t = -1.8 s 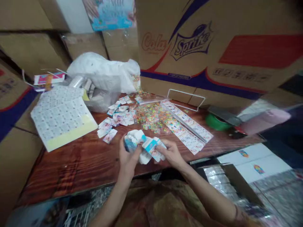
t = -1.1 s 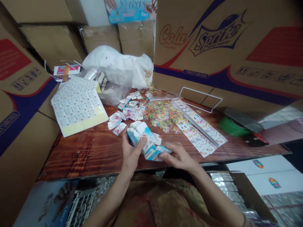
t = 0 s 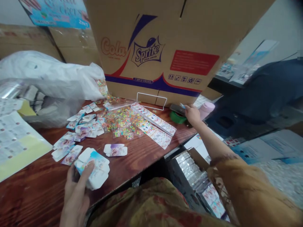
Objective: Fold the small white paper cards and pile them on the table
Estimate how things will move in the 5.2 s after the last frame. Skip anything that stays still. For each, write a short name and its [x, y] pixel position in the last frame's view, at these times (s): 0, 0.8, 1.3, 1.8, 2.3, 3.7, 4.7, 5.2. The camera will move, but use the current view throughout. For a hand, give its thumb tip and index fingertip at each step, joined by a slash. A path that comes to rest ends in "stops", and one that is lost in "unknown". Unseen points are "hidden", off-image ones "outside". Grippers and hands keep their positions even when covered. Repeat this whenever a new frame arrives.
compact stack of blue-white cards: [85, 162] [84, 166] [87, 167] [88, 169] [92, 172] [84, 173] [57, 183] [74, 192]
thick loose stack of blue-white cards: [97, 170] [95, 174] [102, 168] [101, 169] [108, 165] [105, 163] [102, 175] [108, 200]
left hand: [93, 162]/[83, 156] [92, 165]/[80, 161] [102, 162]/[84, 156] [100, 164]/[86, 160] [103, 167]/[89, 162] [99, 171]/[87, 163] [78, 176]/[69, 173] [92, 183]/[89, 184]
right hand: [186, 110]/[184, 107] [184, 111]/[184, 110] [116, 168]/[112, 146] [95, 197]/[93, 158] [107, 178]/[104, 153] [100, 178]/[104, 149] [107, 192]/[97, 164] [118, 200]/[99, 200]

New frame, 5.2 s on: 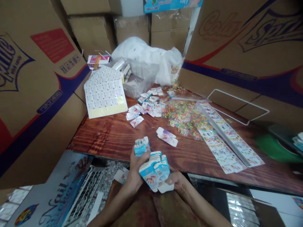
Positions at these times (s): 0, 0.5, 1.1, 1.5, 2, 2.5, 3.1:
compact stack of blue-white cards: [142, 148] [151, 157] [139, 149] [130, 132] [129, 115] [135, 102] [121, 109]
thick loose stack of blue-white cards: [155, 171] [172, 184] [165, 186] [167, 176] [185, 130] [186, 132] [176, 136]
left hand: [150, 149]/[145, 148] [165, 163]/[153, 149] [150, 151]/[140, 143] [139, 134]/[132, 130] [132, 121]/[126, 106] [129, 102]/[131, 96] [125, 146]/[128, 145]
right hand: [165, 178]/[148, 164] [177, 189]/[166, 180] [179, 201]/[161, 175] [182, 186]/[159, 164] [185, 138]/[189, 126] [185, 139]/[187, 127] [175, 144]/[178, 130]

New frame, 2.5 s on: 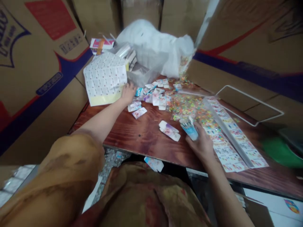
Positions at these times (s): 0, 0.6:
compact stack of blue-white cards: [139, 93] [125, 98]
thick loose stack of blue-white cards: [190, 129] [180, 132]
left hand: [133, 93]/[136, 87] [127, 137]/[129, 136]
right hand: [188, 136]/[193, 123] [178, 140]/[182, 125]

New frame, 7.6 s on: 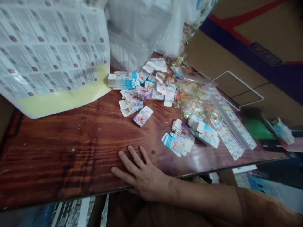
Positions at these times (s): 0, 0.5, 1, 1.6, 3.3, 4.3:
thick loose stack of blue-white cards: [205, 132] [205, 132] [205, 132] [211, 133] outside outside
small white-blue paper card: hidden hidden hidden [225, 139] [248, 189] [244, 165]
right hand: [127, 191]/[113, 170] [129, 196]/[119, 174] [221, 205]/[213, 204] [206, 143]/[220, 121] [252, 162]/[251, 163] [261, 165]/[268, 162]

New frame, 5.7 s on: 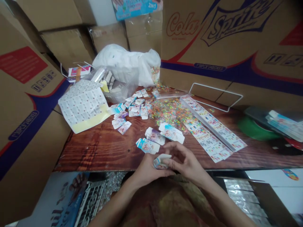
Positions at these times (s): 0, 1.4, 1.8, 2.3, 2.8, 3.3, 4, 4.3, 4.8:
thick loose stack of blue-white cards: [172, 133] [172, 133] [170, 132] [170, 125] [168, 130] [169, 127] [175, 129] stops
small white-blue paper card: [161, 161] [159, 162] [141, 130] [138, 128] stops
small white-blue paper card: [149, 146] [149, 146] [149, 146] [149, 146] [153, 150] [152, 153] [148, 154] [154, 151] [158, 146]
left hand: [175, 173]/[170, 168] [156, 152]/[161, 151] [138, 125]/[140, 120] [144, 139]/[144, 135] [150, 151]/[146, 143] [150, 154]/[144, 148] [146, 149]/[142, 142] [150, 149]/[146, 143] [160, 153]/[156, 151]
right hand: [165, 160]/[166, 150] [165, 156]/[159, 157] [167, 140]/[173, 121] [170, 132]/[172, 118] [166, 136]/[170, 118] [170, 132]/[171, 121] [160, 144]/[156, 139] [157, 149]/[157, 135] [161, 150]/[162, 136]

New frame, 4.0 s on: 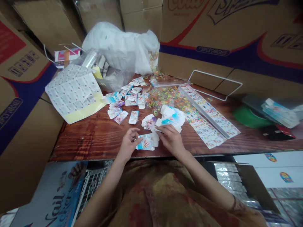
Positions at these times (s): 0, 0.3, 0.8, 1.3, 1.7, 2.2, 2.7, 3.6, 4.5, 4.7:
small white-blue paper card: [146, 142] [152, 138] [156, 134] [157, 134] [156, 131] [156, 133] [162, 142] [159, 147] [153, 150] [137, 129]
small white-blue paper card: [147, 148] [147, 148] [147, 148] [147, 148] [147, 148] [147, 148] [147, 148] [147, 148] [147, 148] [154, 141]
left hand: [143, 138]/[140, 131] [148, 137]/[144, 132] [158, 141]/[153, 139] [146, 129]/[149, 127] [154, 136]/[152, 130] [157, 136]/[158, 135] [167, 150]/[170, 143] [158, 137]/[158, 137] [150, 140]/[153, 138] [131, 121]/[135, 119]
right hand: [158, 132]/[154, 127] [155, 137]/[155, 123] [159, 137]/[160, 124] [168, 138]/[162, 139] [165, 144]/[157, 143] [157, 135]/[157, 135] [168, 141]/[163, 143] [163, 136]/[163, 135] [160, 149]/[152, 141] [158, 138]/[159, 134]

